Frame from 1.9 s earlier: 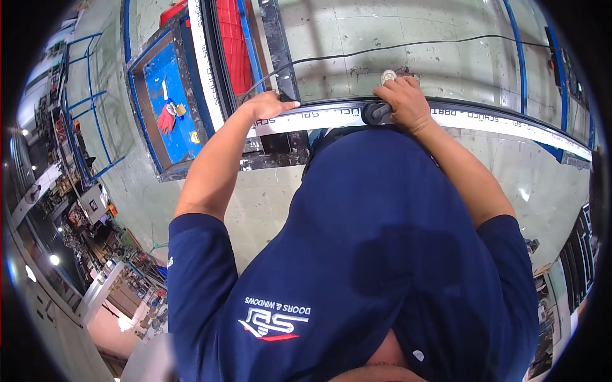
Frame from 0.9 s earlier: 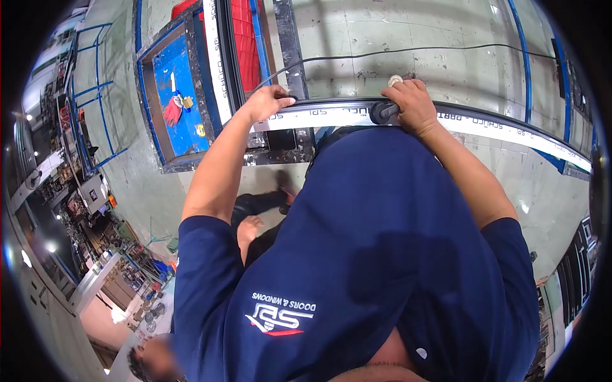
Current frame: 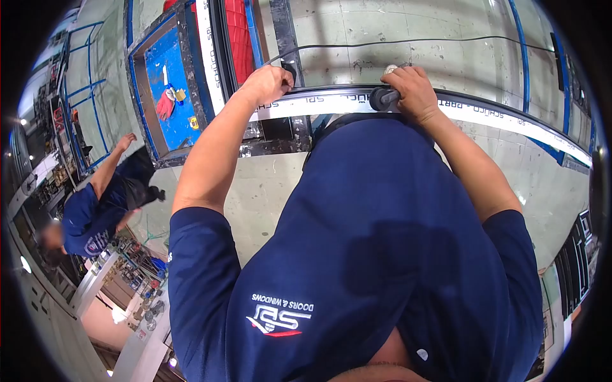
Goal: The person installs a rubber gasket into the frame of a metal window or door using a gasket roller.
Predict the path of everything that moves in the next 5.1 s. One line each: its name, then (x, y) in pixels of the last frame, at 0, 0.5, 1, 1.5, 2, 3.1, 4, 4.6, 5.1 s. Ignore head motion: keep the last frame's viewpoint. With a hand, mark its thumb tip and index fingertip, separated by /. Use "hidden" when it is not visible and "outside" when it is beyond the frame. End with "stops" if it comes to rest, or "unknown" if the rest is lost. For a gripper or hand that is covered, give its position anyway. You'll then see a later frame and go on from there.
black gasket roller: (386, 98) (386, 98) (386, 98) (361, 71) (307, 78) (301, 82) (270, 92) (267, 95) (348, 79)
long black rubber gasket: (386, 41) (386, 40) (387, 43) (348, 46) (291, 56) (288, 58) (290, 53) (295, 49) (334, 42)
left hand: (283, 87)/(287, 86) (288, 87)/(286, 84) (295, 89)/(286, 85) (263, 86)/(260, 82) (250, 87)/(246, 82) (246, 86)/(245, 81) (249, 85)/(246, 80) stops
right hand: (399, 90)/(386, 79) (398, 89)/(386, 79) (399, 90)/(385, 79) (380, 79)/(373, 68) (320, 80)/(318, 70) (310, 82)/(305, 77) (279, 89)/(277, 86) (284, 87)/(280, 86) (363, 79)/(359, 78)

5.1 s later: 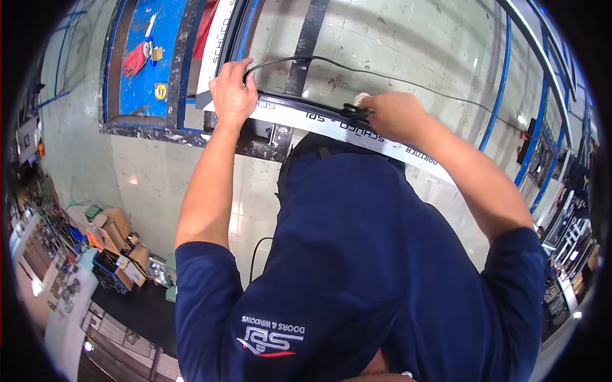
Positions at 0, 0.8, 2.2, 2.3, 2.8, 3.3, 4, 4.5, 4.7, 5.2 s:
black gasket roller: (360, 113) (437, 132) (439, 122) stops
long black rubber gasket: (359, 70) (341, 67) (378, 84) (379, 85) (379, 84) (378, 82) (372, 84) stops
left hand: (254, 74)/(254, 67) (286, 95)/(279, 93) (292, 93)/(296, 91) stops
right hand: (376, 119)/(369, 115) (437, 145)/(445, 134) (437, 134)/(445, 123) stops

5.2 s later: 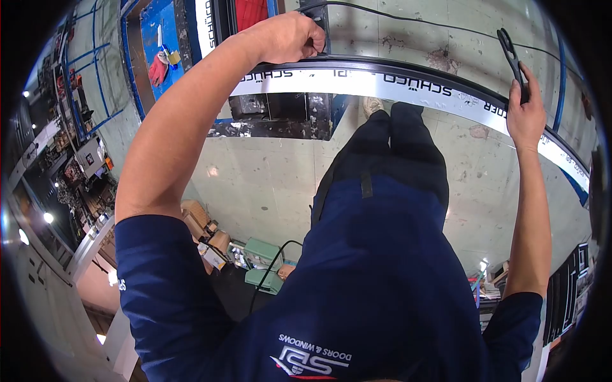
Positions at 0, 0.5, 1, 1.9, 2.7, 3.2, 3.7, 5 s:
long black rubber gasket: (406, 19) (410, 18) (417, 19) (428, 20) (422, 18) (420, 16) (420, 14) hidden
left hand: (307, 48)/(316, 47) (315, 53)/(315, 50) (316, 50)/(315, 46) (312, 52)/(312, 48) (302, 53)/(306, 50) (301, 56)/(302, 54) (301, 55)/(299, 53) (312, 55)/(305, 43)

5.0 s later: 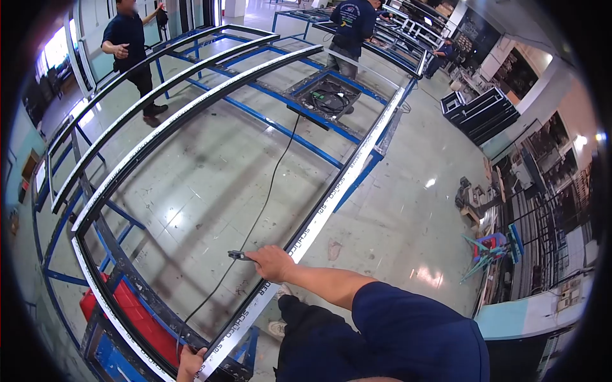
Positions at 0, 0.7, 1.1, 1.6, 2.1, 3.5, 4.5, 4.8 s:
black gasket roller: (243, 256) (243, 257) (244, 258) (243, 256) (245, 257) (212, 362) outside outside
long black rubber gasket: (251, 232) (251, 232) (251, 232) (251, 232) (251, 232) (251, 232) (188, 316) (183, 342)
left hand: (205, 348)/(199, 345) (209, 345)/(202, 347) (210, 343)/(197, 349) (211, 341)/(204, 347) (209, 345)/(197, 348) (201, 360)/(202, 353) outside outside
right hand: (258, 264)/(247, 254) (259, 265)/(250, 255) (257, 264)/(249, 253) (259, 263)/(250, 254) (258, 263)/(250, 254) (217, 363)/(206, 361) (201, 345)/(203, 347) (204, 345)/(201, 346)

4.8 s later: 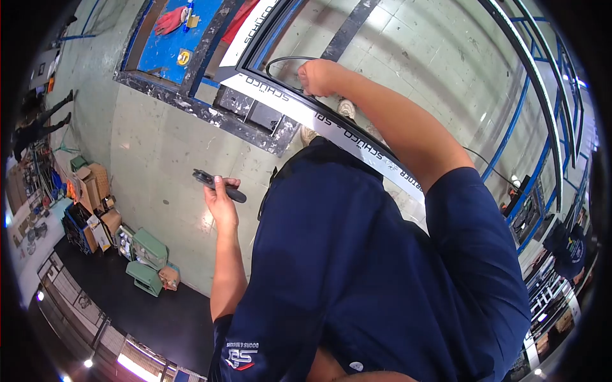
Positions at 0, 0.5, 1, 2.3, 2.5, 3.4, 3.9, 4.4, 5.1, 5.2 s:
long black rubber gasket: (298, 58) (304, 58) (296, 58) (321, 60) (321, 60) (297, 57) (298, 57) (324, 61) (330, 62) (332, 63)

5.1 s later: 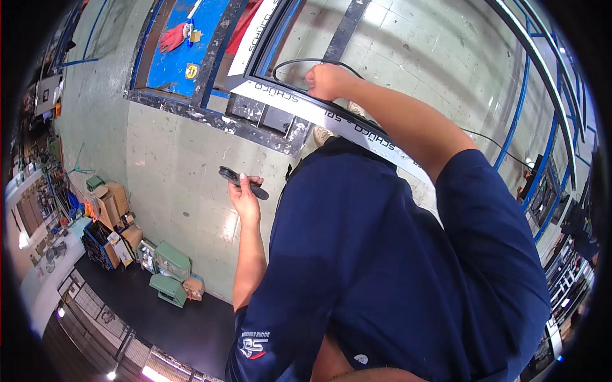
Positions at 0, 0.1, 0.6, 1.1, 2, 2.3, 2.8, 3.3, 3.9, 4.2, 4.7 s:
black gasket roller: (243, 183) (244, 184) (245, 188) (243, 180) (236, 172) (241, 141) (391, 120) (390, 121) (393, 125) (443, 135) (499, 246)
long black rubber gasket: (333, 62) (336, 63) (343, 64) (373, 85) (397, 99) (436, 123) (481, 154) (483, 153) (478, 146) (499, 165) (499, 165)
left hand: (241, 173)/(245, 175) (242, 174)/(244, 175) (244, 179)/(247, 181) (242, 170)/(246, 172) (233, 164)/(237, 167) (258, 145)/(250, 146) (387, 131)/(380, 123) (387, 129)/(386, 122) (389, 130)/(387, 126) (441, 146)/(437, 138) (515, 254)/(515, 249)
right hand: (313, 92)/(317, 88) (312, 92)/(310, 87) (323, 101)/(331, 100) (315, 97)/(327, 92) (327, 103)/(336, 98) (368, 126)/(376, 119) (419, 150)/(419, 147) (418, 157)/(414, 151) (427, 164)/(422, 156) (471, 192)/(475, 185) (495, 244)/(496, 238)

